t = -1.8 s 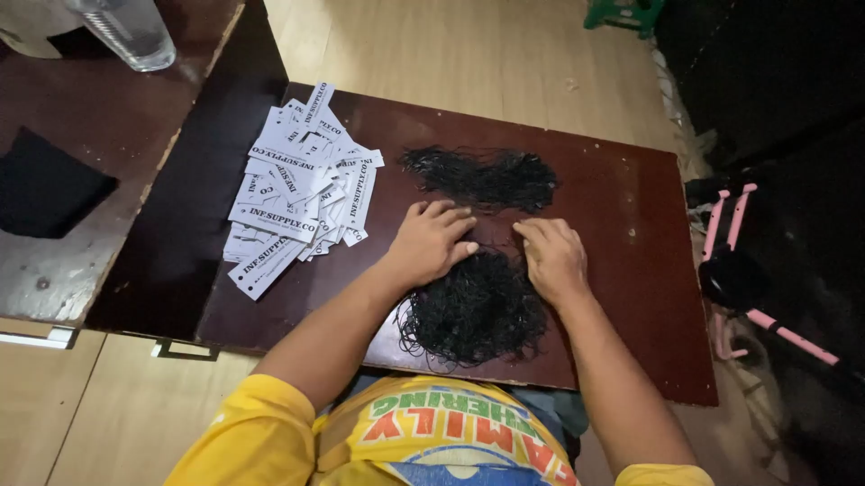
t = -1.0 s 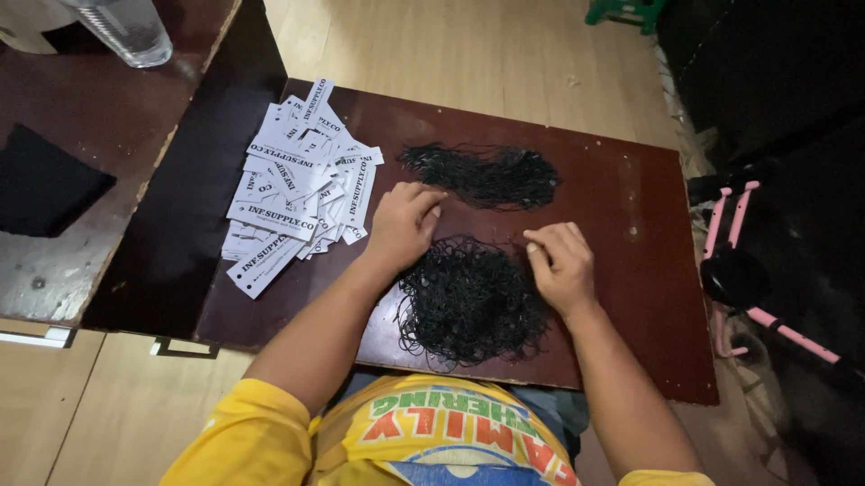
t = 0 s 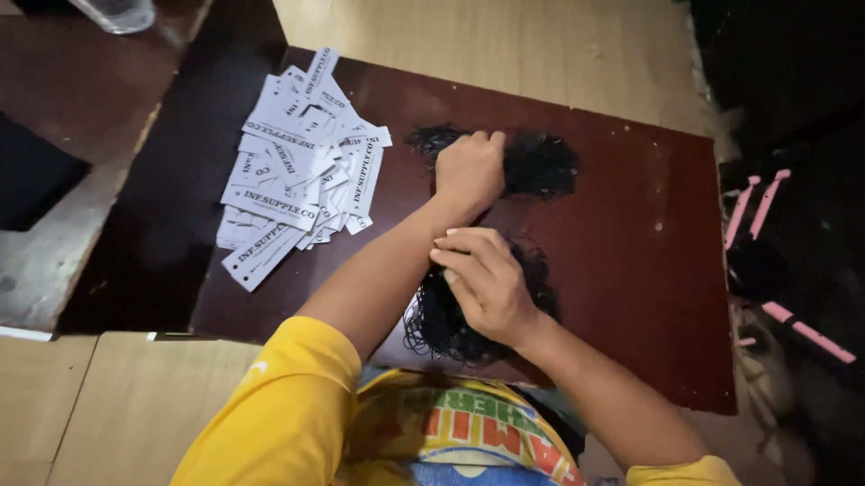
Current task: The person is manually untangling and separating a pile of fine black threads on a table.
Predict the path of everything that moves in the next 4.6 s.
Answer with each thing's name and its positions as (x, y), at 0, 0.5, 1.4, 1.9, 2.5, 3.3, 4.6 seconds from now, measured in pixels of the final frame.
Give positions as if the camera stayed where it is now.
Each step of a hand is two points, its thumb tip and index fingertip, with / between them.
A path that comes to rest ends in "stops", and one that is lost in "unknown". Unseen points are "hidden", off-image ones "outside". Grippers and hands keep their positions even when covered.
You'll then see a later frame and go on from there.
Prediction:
left hand: (494, 157)/(494, 150) (499, 145)/(502, 142) (509, 163)/(513, 159) (457, 203)/(456, 198) (453, 248)/(454, 234) (459, 226)/(448, 217) (491, 248)/(497, 219)
right hand: (446, 266)/(431, 253) (415, 293)/(395, 282) (423, 301)/(413, 298) (469, 232)/(466, 237) (479, 232)/(474, 225) (483, 235)/(477, 230) (494, 232)/(493, 226)

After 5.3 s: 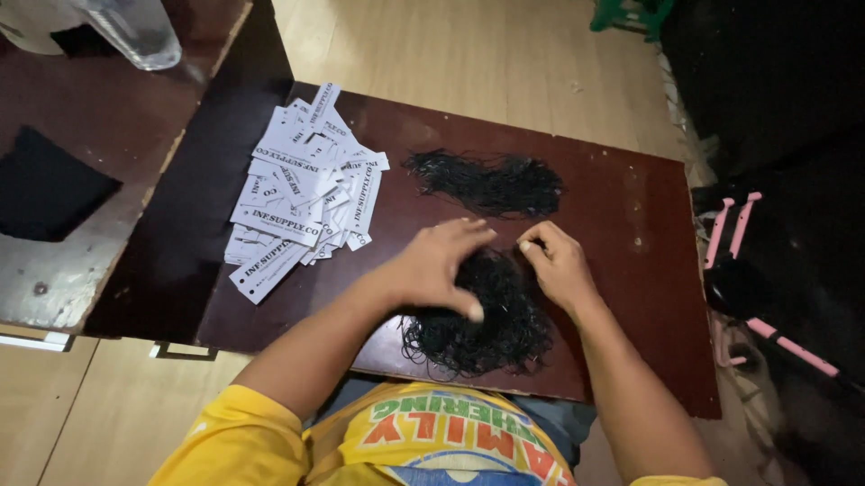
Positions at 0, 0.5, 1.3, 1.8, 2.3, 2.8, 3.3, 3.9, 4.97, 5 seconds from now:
single black thread: hidden hidden hidden (522, 240) (522, 244) (535, 249) (488, 224) (486, 222) (479, 214) (480, 213)
left hand: (478, 323)/(494, 232) (472, 285)/(495, 262) (473, 245)/(475, 195) (466, 221)/(471, 225) (448, 241)/(457, 230) (512, 256)/(513, 260) (435, 211)/(429, 209) (435, 214)/(427, 211) (412, 206)/(414, 198) (413, 207)/(415, 199)
right hand: (524, 246)/(522, 244) (532, 247)/(528, 243) (522, 249)/(520, 246) (565, 228)/(566, 224) (584, 229)/(581, 222) (568, 229)/(566, 231) (541, 235)/(540, 230) (539, 240)/(541, 233) (543, 237)/(539, 224) (543, 237)/(540, 224)

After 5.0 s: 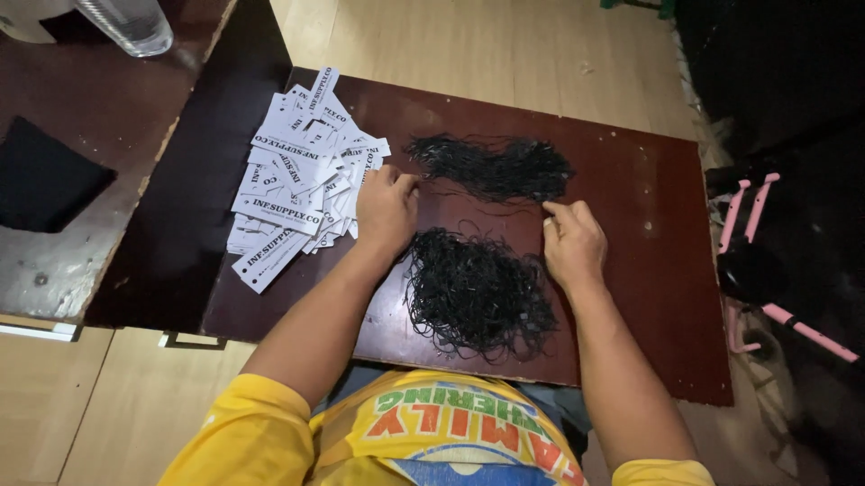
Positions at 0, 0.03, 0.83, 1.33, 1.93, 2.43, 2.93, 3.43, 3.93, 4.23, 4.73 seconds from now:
left hand: (415, 193)/(417, 185) (416, 194)/(418, 186) (425, 204)/(427, 195) (425, 203)/(426, 190) (486, 310)/(484, 269) (471, 246)/(475, 211) (467, 274)/(474, 246) (459, 227)/(483, 210) (490, 250)/(508, 242) (453, 223)/(459, 216) (479, 269)/(483, 238)
right hand: (549, 222)/(546, 209) (550, 222)/(546, 209) (551, 226)/(549, 216) (549, 229)/(546, 217) (534, 242)/(528, 236) (531, 261)/(526, 255) (552, 267)/(545, 261) (547, 246)/(539, 239) (545, 236)/(537, 230) (560, 222)/(553, 220) (536, 236)/(538, 231)

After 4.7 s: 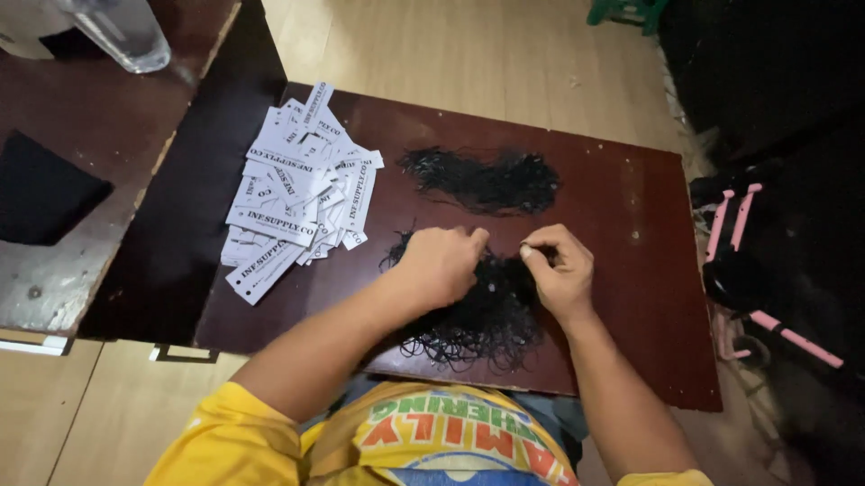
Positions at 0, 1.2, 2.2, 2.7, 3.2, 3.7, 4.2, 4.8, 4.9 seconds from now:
single black thread: hidden (517, 232) (493, 222) (480, 228) (481, 226) (482, 228) (482, 226) (480, 217) (480, 217)
left hand: (470, 279)/(473, 248) (485, 229)/(494, 235) (439, 207)/(438, 208) (422, 216)/(413, 212) (399, 207)/(403, 201) (417, 231)/(417, 218) (420, 229)/(417, 222) (421, 226)/(421, 205) (424, 227)/(420, 201)
right hand: (525, 247)/(527, 242) (556, 226)/(554, 225) (553, 230)/(553, 231) (539, 238)/(542, 235) (570, 237)/(565, 225) (557, 246)/(542, 239) stops

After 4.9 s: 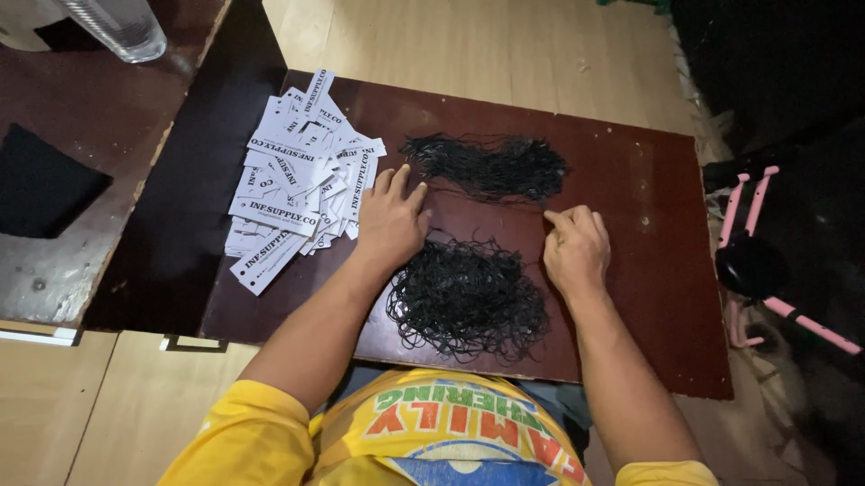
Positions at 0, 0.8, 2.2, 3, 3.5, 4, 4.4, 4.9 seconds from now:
tangled pile of black threads: (466, 297) (466, 297) (466, 297) (466, 297) (466, 297) (466, 297) (471, 299) (455, 280)
left hand: (428, 214)/(423, 187) (433, 214)/(425, 184) (433, 213)/(424, 182) (452, 216)/(441, 175) (451, 219)/(447, 192) (450, 211)/(456, 194) (478, 304)/(484, 242) (449, 245)/(447, 235)
right hand: (561, 231)/(547, 220) (535, 224)/(548, 206) (523, 224)/(540, 195) (536, 223)/(553, 202) (532, 225)/(545, 205) (518, 231)/(513, 212) (513, 246)/(509, 235) (528, 260)/(518, 256)

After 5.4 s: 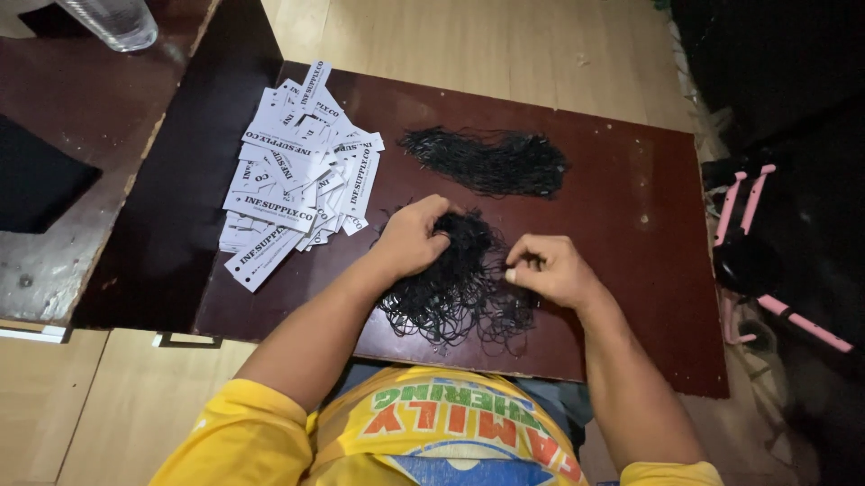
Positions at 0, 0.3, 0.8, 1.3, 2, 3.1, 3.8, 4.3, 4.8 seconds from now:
tangled pile of black threads: (454, 277) (458, 278) (447, 277) (453, 272) (449, 289) (456, 292) (458, 289) (454, 295) (457, 299)
left hand: (449, 234)/(453, 213) (477, 308)/(490, 235) (472, 254)/(482, 232) (465, 230)/(474, 219) (488, 286)/(469, 278) (491, 246)/(485, 240) (486, 236)/(482, 232) (496, 250)/(490, 249) (502, 273)/(508, 239)
right hand: (513, 275)/(508, 265) (502, 283)/(502, 274) (519, 243)/(520, 244) (496, 269)/(496, 264) (535, 232)/(532, 219) (512, 233)/(507, 241) (513, 233)/(508, 242) (494, 249)/(497, 235) (507, 236)/(503, 231)

